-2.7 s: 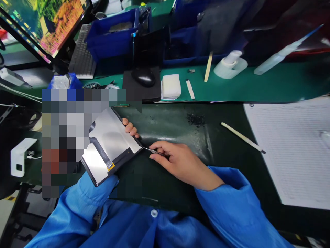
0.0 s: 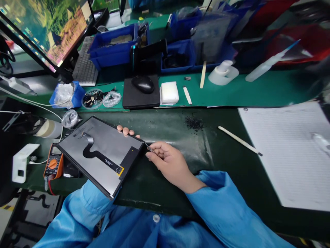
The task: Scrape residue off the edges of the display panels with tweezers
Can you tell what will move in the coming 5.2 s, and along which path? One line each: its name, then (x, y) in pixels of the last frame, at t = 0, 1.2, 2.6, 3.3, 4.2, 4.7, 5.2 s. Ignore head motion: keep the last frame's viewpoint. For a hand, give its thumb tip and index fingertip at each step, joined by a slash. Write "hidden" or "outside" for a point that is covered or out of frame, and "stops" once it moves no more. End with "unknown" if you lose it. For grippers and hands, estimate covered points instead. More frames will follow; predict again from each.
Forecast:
display panel with black ribbon cable: (101, 152) (88, 152) (93, 150) stops
dark metal tweezers: (153, 150) (136, 143) (144, 150) stops
left hand: (104, 133)/(118, 132) (98, 132)/(104, 131) (106, 131)/(109, 131) stops
right hand: (147, 152)/(148, 152) (134, 146)/(134, 143) (138, 151)/(135, 148) (139, 151)/(134, 150) (139, 152)/(135, 147) (137, 153)/(136, 149) (137, 153)/(135, 151)

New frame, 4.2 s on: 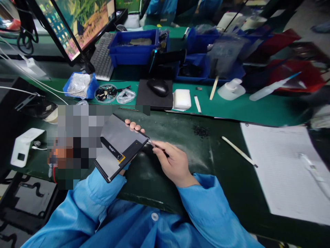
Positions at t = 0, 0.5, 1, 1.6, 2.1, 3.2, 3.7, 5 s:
right hand: (154, 149)/(150, 144) (152, 149)/(151, 146) (153, 150)/(150, 147) (154, 150)/(149, 147) (153, 151)/(149, 147) (153, 151)/(149, 148) (151, 151)/(149, 148) (152, 152)/(148, 152)

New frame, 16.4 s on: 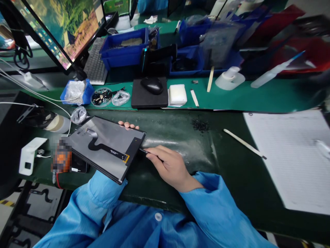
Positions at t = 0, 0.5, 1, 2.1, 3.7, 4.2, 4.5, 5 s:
left hand: (114, 128)/(123, 117) (113, 129)/(123, 118) (115, 128)/(125, 120) (114, 129)/(124, 119) (115, 125)/(125, 116) (113, 128)/(124, 122) stops

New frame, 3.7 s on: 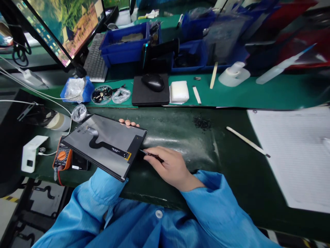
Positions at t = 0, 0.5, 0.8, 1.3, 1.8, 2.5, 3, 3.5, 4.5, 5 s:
display panel with black ribbon cable: (106, 144) (106, 144) (107, 143) (107, 143) (106, 144) (101, 143) (92, 155) (112, 152) (116, 146) (109, 143)
dark metal tweezers: (152, 155) (151, 154) (152, 157) (152, 156) (151, 156) (138, 156) (140, 179) hidden (159, 169) (156, 146)
left hand: (115, 123)/(126, 114) (113, 126)/(124, 120) (114, 128)/(124, 121) (115, 129)/(125, 120) (117, 127)/(124, 123) (112, 126)/(119, 121) unknown
right hand: (146, 156)/(141, 153) (147, 156)/(141, 154) (145, 157)/(142, 153) (145, 157)/(142, 154) (144, 157)/(142, 154) (139, 157)/(135, 155) (140, 164)/(136, 159) (162, 137)/(157, 145) (160, 145)/(150, 151) (160, 146)/(156, 156)

